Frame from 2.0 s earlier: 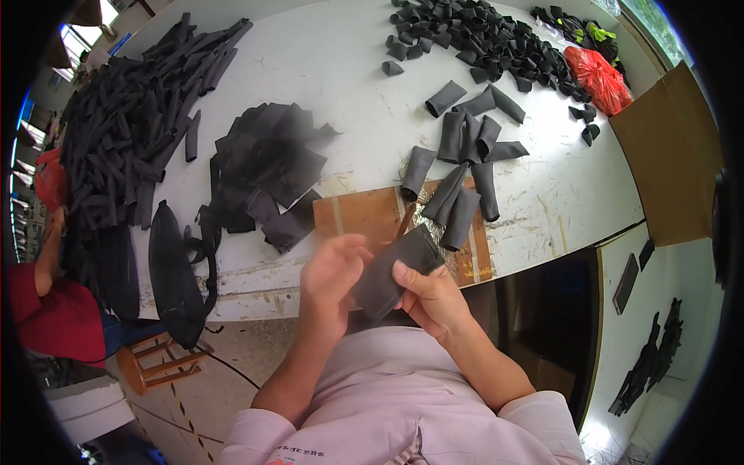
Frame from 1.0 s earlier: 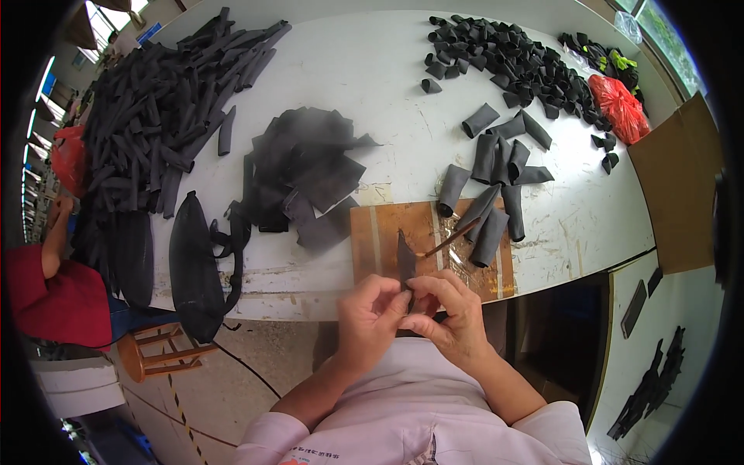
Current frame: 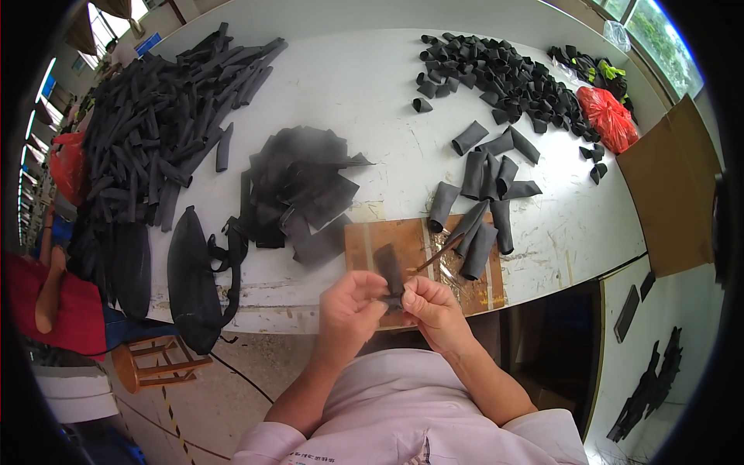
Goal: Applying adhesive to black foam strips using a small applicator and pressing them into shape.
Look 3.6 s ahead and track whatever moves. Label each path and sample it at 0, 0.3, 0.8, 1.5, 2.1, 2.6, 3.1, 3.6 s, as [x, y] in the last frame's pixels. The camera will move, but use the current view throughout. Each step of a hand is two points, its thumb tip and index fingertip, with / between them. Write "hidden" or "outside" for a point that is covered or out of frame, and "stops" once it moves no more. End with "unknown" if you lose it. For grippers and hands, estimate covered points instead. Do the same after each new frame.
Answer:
dark gray foam sleeve: [389, 274] [408, 330] [437, 279] [403, 261] [387, 241] [431, 251] [406, 251] [537, 165]
left hand: [376, 301]/[375, 280] [411, 346]/[425, 305] [435, 262]/[443, 240] [400, 241]/[421, 220] [414, 253]/[408, 249] [457, 260]/[456, 249] [397, 238]/[411, 232] [305, 252]/[291, 240]
right hand: [407, 293]/[403, 302] [426, 303]/[420, 311] [485, 248]/[476, 270] [435, 234]/[436, 254] [435, 261]/[454, 251] [432, 271]/[427, 258] [428, 269]/[433, 259] [529, 189]/[498, 220]

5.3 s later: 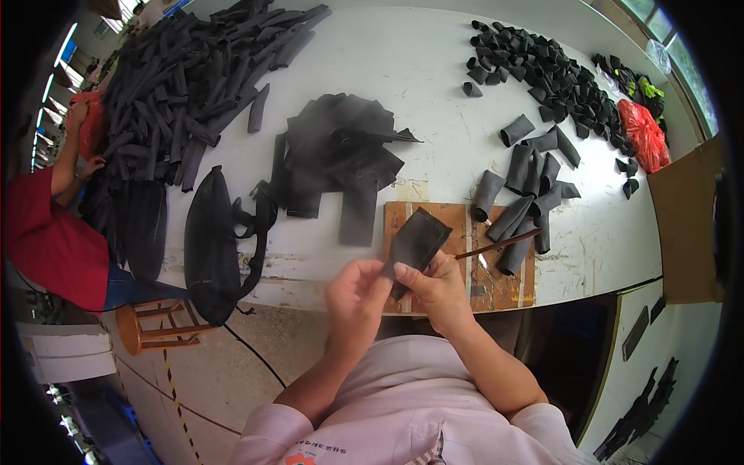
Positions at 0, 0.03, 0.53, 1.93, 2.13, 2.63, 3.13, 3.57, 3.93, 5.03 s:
dark gray foam sleeve: [416, 244] [410, 243] [390, 249] [513, 286] [484, 231] [470, 252] [467, 242] [442, 225] [488, 244] [545, 177]
dark gray foam sleeve: [358, 212] [358, 212] [358, 212] [358, 212] [358, 212] [358, 212] [358, 212] [358, 212] [358, 212] [379, 228]
left hand: [387, 277]/[386, 273] [384, 276]/[383, 273] [401, 275]/[399, 266] [511, 264]/[516, 254] [471, 216]/[487, 207] [476, 246]/[475, 223] [460, 239]/[463, 216] [453, 243]/[456, 230] [510, 258]/[504, 248] [376, 235]/[371, 235]
right hand: [400, 267]/[404, 259] [398, 272]/[409, 265] [418, 275]/[417, 272] [531, 247]/[529, 263] [513, 223]/[504, 240] [489, 226]/[483, 243] [486, 227]/[476, 245] [471, 263]/[494, 249] [472, 266]/[470, 249] [463, 279]/[446, 290]

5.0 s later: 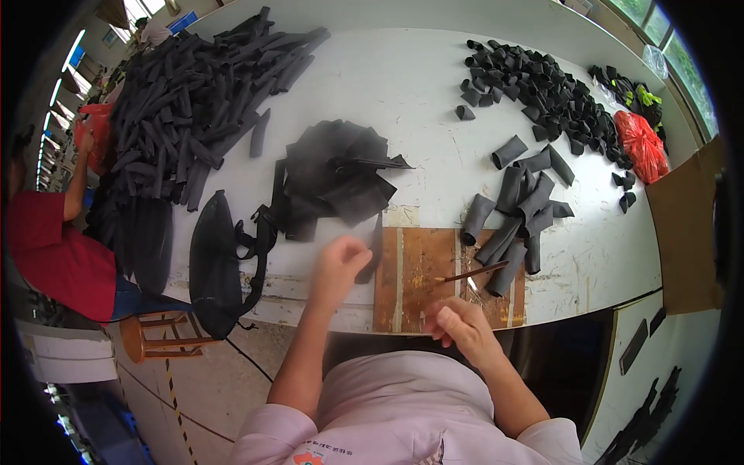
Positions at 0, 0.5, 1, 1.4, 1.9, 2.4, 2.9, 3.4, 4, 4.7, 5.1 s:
dark gray foam sleeve: [371, 250] [418, 283] [410, 281] [402, 282] [410, 272] [407, 386] [414, 378] [473, 314] [463, 265] [473, 266] [453, 265]
left hand: [369, 256]/[364, 256] [383, 306]/[390, 288] [394, 301]/[394, 296] [393, 298]/[391, 298] [386, 299]/[388, 283] [385, 398]/[429, 349] [410, 393]/[452, 335] [466, 305]/[485, 276] [469, 261]/[467, 233] [492, 280]/[489, 272] [451, 256]/[463, 252]
right hand: [448, 300]/[434, 309] [430, 277]/[412, 279] [408, 292]/[408, 295] [403, 308]/[407, 292] [412, 303]/[412, 310] [425, 378]/[426, 375] [444, 339]/[436, 339] [502, 276]/[502, 284] [472, 246]/[464, 257] [461, 286]/[458, 270] [462, 283]/[478, 280]

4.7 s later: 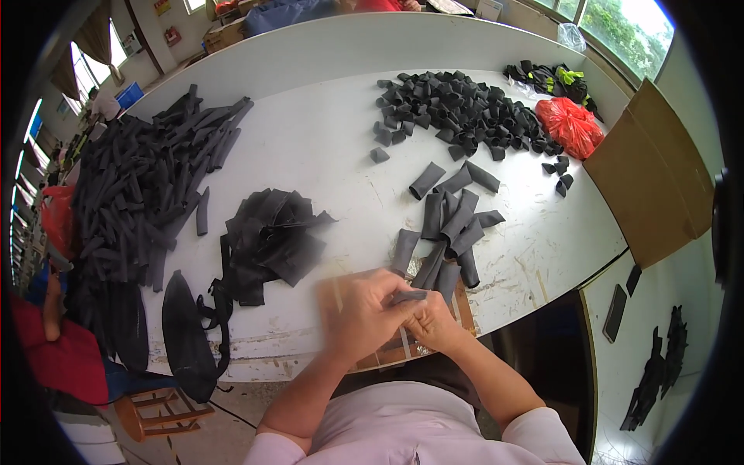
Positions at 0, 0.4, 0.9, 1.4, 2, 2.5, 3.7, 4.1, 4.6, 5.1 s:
dark gray foam sleeve: [407, 298] [382, 302] [483, 187] [458, 217] stops
dark gray foam sleeve: [296, 258] [296, 258] [298, 250] [328, 283] [364, 308] [353, 319] [335, 317] [327, 324] [350, 321] [362, 353]
left hand: [419, 307]/[413, 301] [351, 298]/[366, 292] [302, 252]/[287, 250] [321, 288]/[318, 286] [346, 334]/[339, 322] [353, 339]/[351, 330] [352, 345]/[349, 340] [338, 346]/[332, 336] [337, 345]/[330, 333] [361, 351]/[357, 333]
right hand: [395, 318]/[390, 305] [394, 315]/[410, 309] [472, 221]/[444, 251] [374, 332]/[371, 334] [367, 335]/[379, 335] [367, 348]/[374, 349] [355, 357]/[359, 335] [356, 343]/[355, 336] [358, 339]/[362, 351] [371, 350]/[378, 345]

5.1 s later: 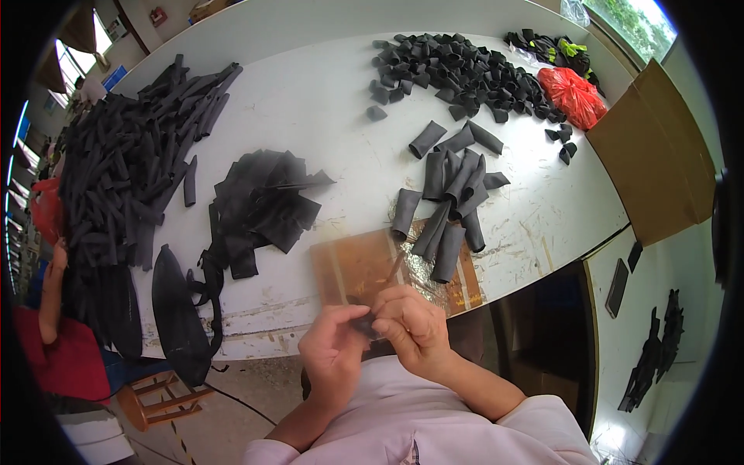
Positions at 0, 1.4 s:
dark gray foam sleeve: [365, 327] [386, 278]
left hand: [363, 324]/[357, 304] [376, 276]/[371, 252]
right hand: [373, 323]/[382, 317] [393, 261]/[394, 277]

